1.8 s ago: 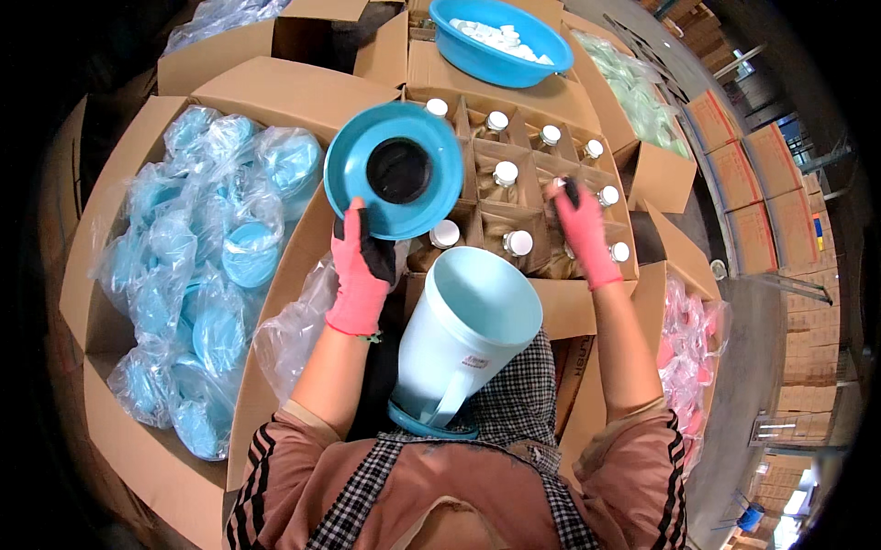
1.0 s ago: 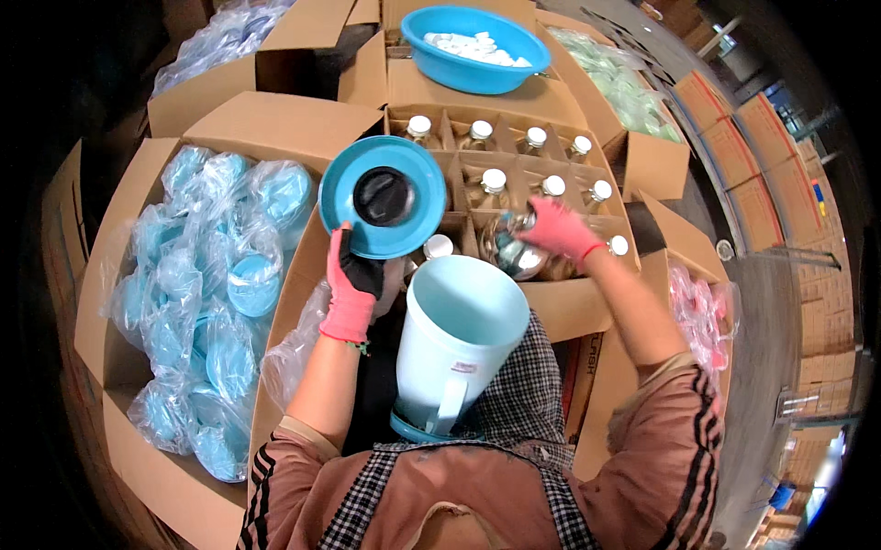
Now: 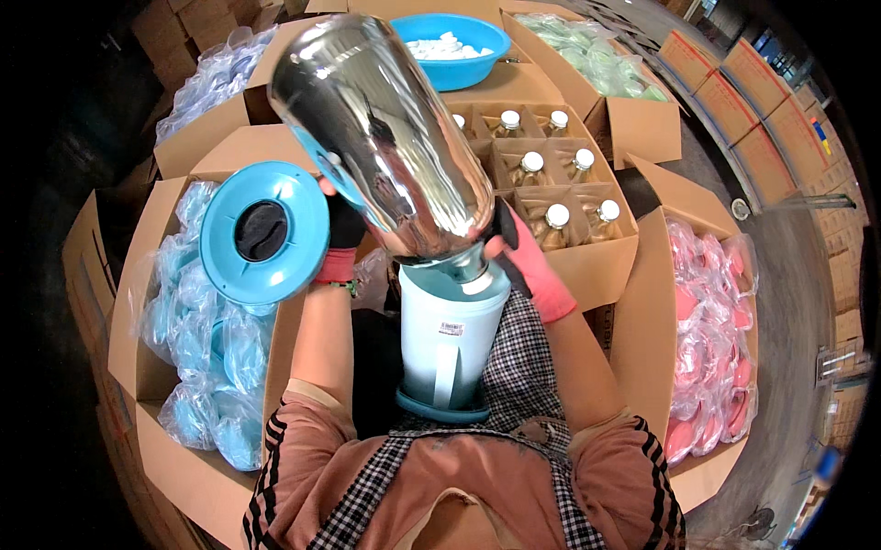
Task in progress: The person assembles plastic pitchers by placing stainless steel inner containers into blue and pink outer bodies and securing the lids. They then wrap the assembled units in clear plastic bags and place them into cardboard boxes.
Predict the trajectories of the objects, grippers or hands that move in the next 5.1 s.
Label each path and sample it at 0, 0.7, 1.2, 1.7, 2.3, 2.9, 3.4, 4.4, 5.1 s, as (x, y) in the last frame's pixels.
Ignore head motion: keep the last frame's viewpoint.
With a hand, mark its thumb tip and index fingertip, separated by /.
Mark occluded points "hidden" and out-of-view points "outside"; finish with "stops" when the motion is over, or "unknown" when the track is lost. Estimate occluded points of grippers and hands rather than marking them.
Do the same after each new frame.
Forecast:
light blue pitcher body: (449, 341) (449, 341) (448, 332) (456, 323) (454, 335) (457, 334) (459, 335) (460, 341) (458, 333)
blue round lid with black center: (264, 232) (311, 247) (331, 284) (411, 194) (455, 265) (461, 267) (460, 271) (455, 273) (463, 262)
shiny silver inner container: (385, 144) (449, 191) (449, 270) (459, 275) hidden hidden hidden hidden hidden
left hand: (341, 184)/(339, 174) (330, 215)/(360, 210) (352, 262)/(388, 253) (348, 190)/(344, 165) (425, 313)/(419, 234) (424, 323)/(436, 237) (436, 327)/(438, 265) (429, 330)/(436, 275) (400, 248)/(408, 225)
right hand: (477, 246)/(482, 197) (491, 254)/(490, 209) (473, 279)/(471, 250) (534, 165)/(474, 179) (504, 254)/(490, 238) (496, 325)/(504, 250) (493, 324)/(497, 268) (479, 327)/(486, 282) (529, 219)/(507, 214)

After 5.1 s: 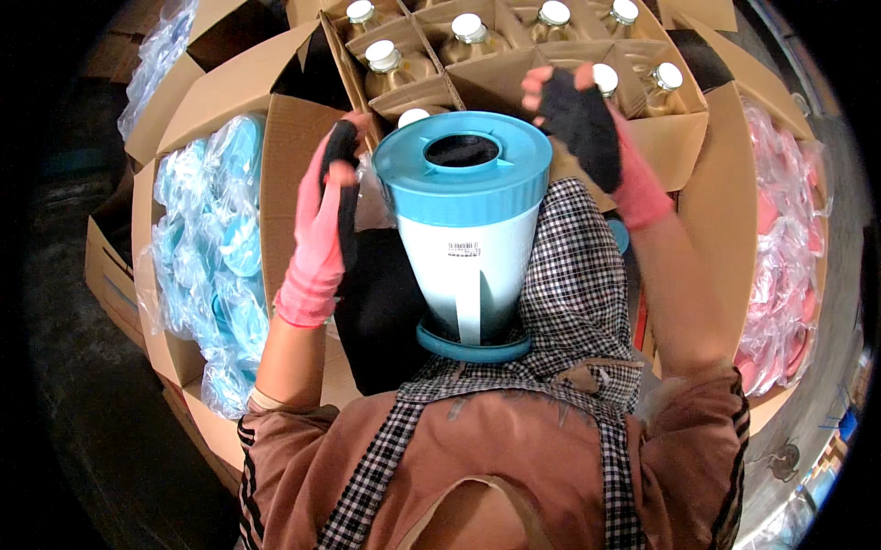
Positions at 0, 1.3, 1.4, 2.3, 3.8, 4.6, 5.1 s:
light blue pitcher body: (468, 272) (467, 320) (467, 318) (496, 311) (445, 289) (456, 298) (441, 294)
blue round lid with black center: (463, 165) (465, 214) (463, 212) (469, 191) (480, 183) (465, 187) (449, 186)
left hand: (353, 171)/(372, 126) (425, 131)/(433, 148) (428, 139)/(417, 140) (460, 219)/(458, 165) (406, 127)/(444, 129) (426, 252)/(400, 182) (397, 240)/(382, 166)
right hand: (561, 87)/(526, 81) (439, 121)/(485, 154) (450, 119)/(475, 149) (521, 132)/(488, 119) (445, 116)/(464, 133) (491, 263)/(499, 195) (502, 205)/(499, 146)

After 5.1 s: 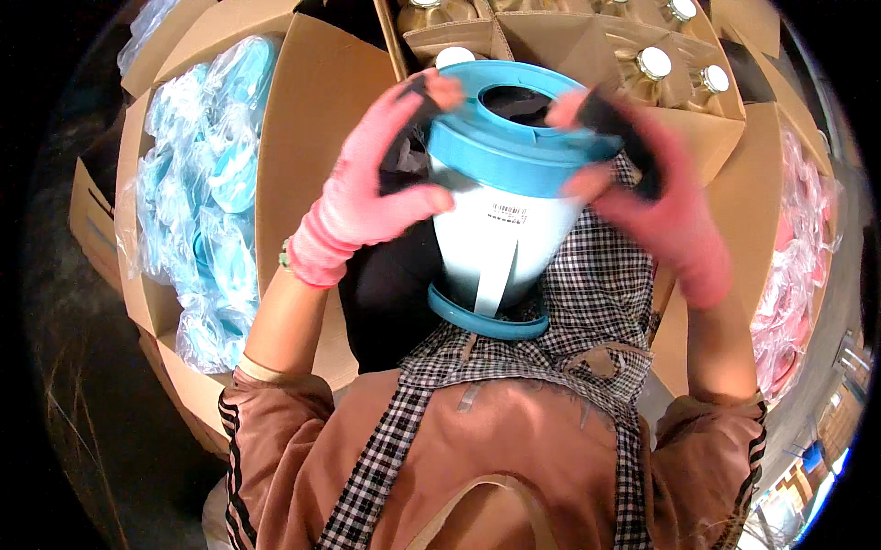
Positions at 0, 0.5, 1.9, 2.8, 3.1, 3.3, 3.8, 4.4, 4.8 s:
light blue pitcher body: (498, 241) (503, 247) (504, 261) (540, 264) (547, 251) (533, 275) (506, 276) (501, 350) (449, 335)
blue round lid with black center: (516, 121) (522, 130) (515, 148) (489, 149) (519, 132) (526, 147) (526, 154) (569, 177) (481, 117)
left hand: (440, 172)/(437, 83) (431, 73)/(434, 105) (493, 69)/(479, 90) (558, 49)/(525, 72) (426, 82)/(455, 76) (451, 98)/(456, 65) (379, 89)/(451, 92) (430, 272)/(354, 101) (365, 251)/(344, 75)
right hand: (580, 154)/(576, 94) (556, 69)/(561, 103) (531, 47)/(501, 89) (573, 77)/(552, 141) (574, 56)/(523, 54) (610, 92)/(563, 84) (643, 169)/(625, 122) (601, 30)/(551, 42) (683, 235)/(671, 50)

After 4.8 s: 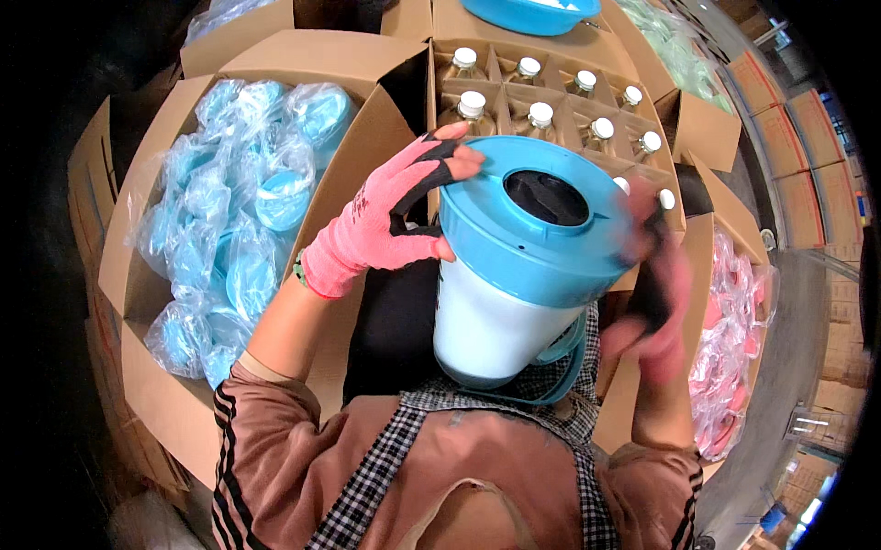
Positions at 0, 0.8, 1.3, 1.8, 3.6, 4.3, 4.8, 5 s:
light blue pitcher body: (498, 327) (487, 342) (493, 319) (486, 317) (504, 318) (502, 311) stops
blue round lid with black center: (540, 213) (533, 222) (522, 208) (490, 221) (549, 236) (533, 216) stops
clear plastic bag: hidden hidden hidden hidden (349, 242) (534, 180) (791, 111) (582, 5)
left hand: (453, 271)/(476, 169) (478, 308)/(483, 212) (462, 309)/(464, 195) (335, 211)/(399, 182) (291, 251)/(297, 235) (427, 426)/(463, 325) (431, 230)/(314, 87) (483, 105)/(438, 41)
right hand: (622, 266)/(624, 193) (527, 324)/(572, 258) (636, 193)/(619, 144) (579, 201)/(552, 188) (578, 290)/(595, 243) (560, 319)/(543, 300) (799, 154)/(764, 101) (792, 103)/(726, 39)

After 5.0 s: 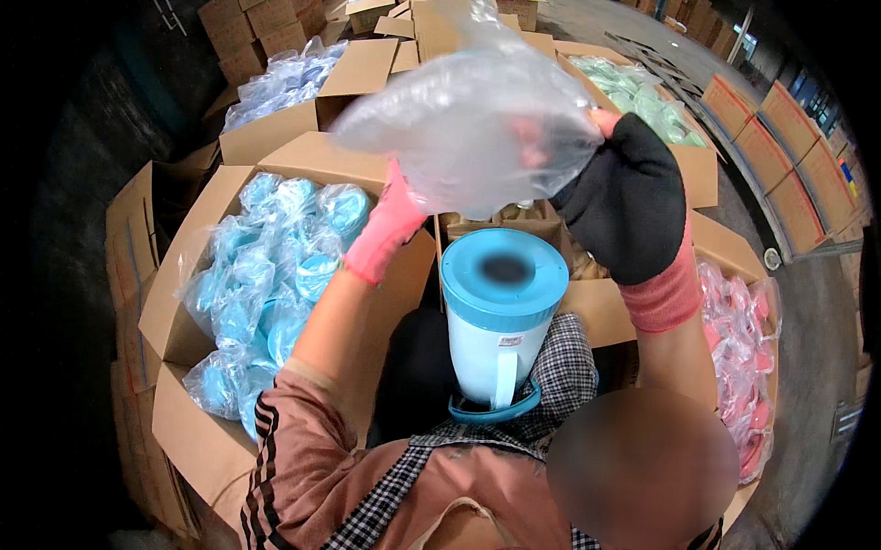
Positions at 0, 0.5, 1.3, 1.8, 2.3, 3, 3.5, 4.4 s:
light blue pitcher body: (496, 357) (496, 357) (496, 357) (496, 357) (496, 357) (485, 322) (515, 324) (501, 322)
blue round lid with black center: (504, 276) (504, 276) (504, 276) (504, 276) (504, 276) (496, 219) (541, 217) (523, 230)
clear plastic bag: (475, 126) (481, 128) (489, 138) (537, 163) (500, 261) (494, 270) (526, 290) (514, 282)
pink pitcher in plastic bag: hidden hidden hidden hidden hidden (706, 472) (707, 478) (801, 418)
left hand: (455, 198)/(422, 153) (424, 81)/(462, 86) (449, 156)/(446, 153) (461, 175)/(449, 166) (425, 301)/(422, 277) (428, 330)/(444, 330) (472, 367)/(478, 345) (486, 358)/(466, 311)
right hand: (614, 120)/(551, 110) (520, 215)/(533, 149) (536, 212)/(544, 177) (587, 202)/(573, 182) (585, 284)/(573, 278) (530, 372)/(526, 363) (709, 452)/(736, 453) unknown

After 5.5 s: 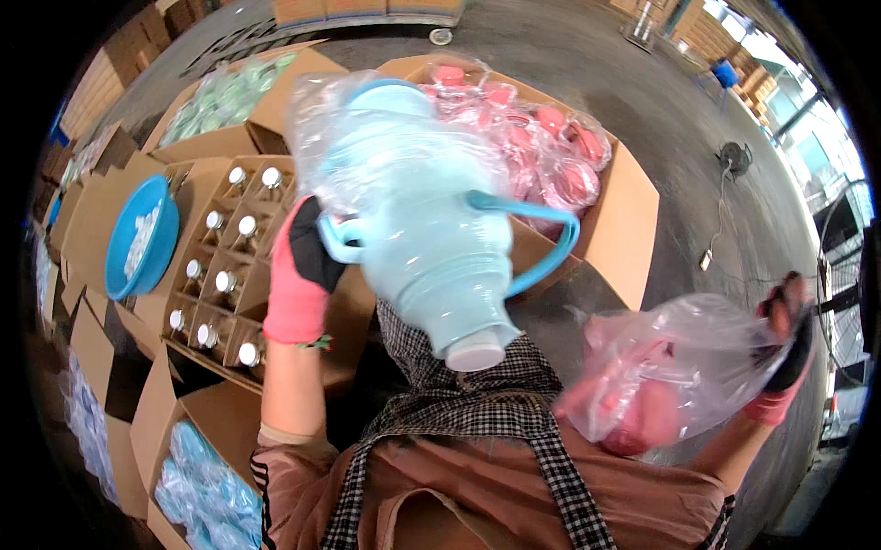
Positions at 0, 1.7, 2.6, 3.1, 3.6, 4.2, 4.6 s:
light blue pitcher body: (427, 227) (542, 224) stops
pink pitcher in plastic bag: (654, 378) (542, 281) (236, 282) (215, 452) (220, 400) (235, 358) (238, 415)
small blue cup cap: (418, 284) (418, 284) (418, 284) (410, 291) (406, 296) (505, 173) (548, 190)
left hand: (326, 214)/(334, 192) (354, 221)/(359, 224) (222, 355)/(213, 335) (192, 423)/(183, 415) (276, 334)/(270, 325) (467, 218)/(464, 195) (452, 246)/(450, 216)
right hand: (800, 303)/(791, 277) (557, 221)/(548, 212) (407, 261)/(353, 209) (408, 315)/(412, 277) (407, 316)/(409, 284) (518, 196)/(533, 158) (545, 203)/(566, 164)

